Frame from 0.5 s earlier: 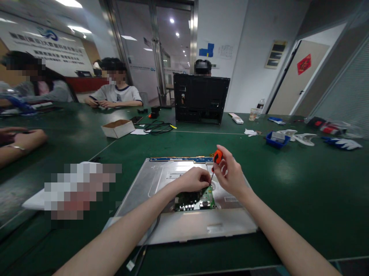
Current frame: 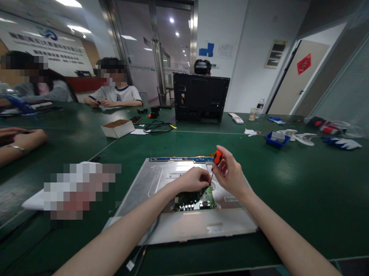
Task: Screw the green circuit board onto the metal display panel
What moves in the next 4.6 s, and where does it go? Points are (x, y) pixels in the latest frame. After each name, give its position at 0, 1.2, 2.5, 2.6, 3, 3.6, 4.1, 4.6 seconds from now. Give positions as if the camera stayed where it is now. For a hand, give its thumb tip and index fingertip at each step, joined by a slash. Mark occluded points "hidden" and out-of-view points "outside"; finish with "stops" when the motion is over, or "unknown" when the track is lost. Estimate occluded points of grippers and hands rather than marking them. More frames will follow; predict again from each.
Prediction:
right hand: (214, 164)/(215, 148) (214, 165)/(216, 149) (214, 163)/(214, 148) (215, 163)/(215, 146) (213, 164)/(216, 151) (215, 163)/(217, 149) (215, 163)/(212, 149) (215, 162)/(220, 154)

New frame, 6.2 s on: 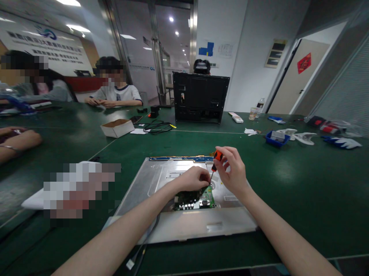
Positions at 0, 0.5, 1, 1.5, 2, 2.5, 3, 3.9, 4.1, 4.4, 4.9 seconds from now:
right hand: (217, 160)/(215, 150) (215, 161)/(222, 155) (217, 160)/(216, 151) (214, 162)/(219, 152) (217, 161)/(217, 150) (213, 163)/(219, 153) (216, 162)/(217, 150) (216, 162)/(219, 149) (213, 162)/(218, 151) stops

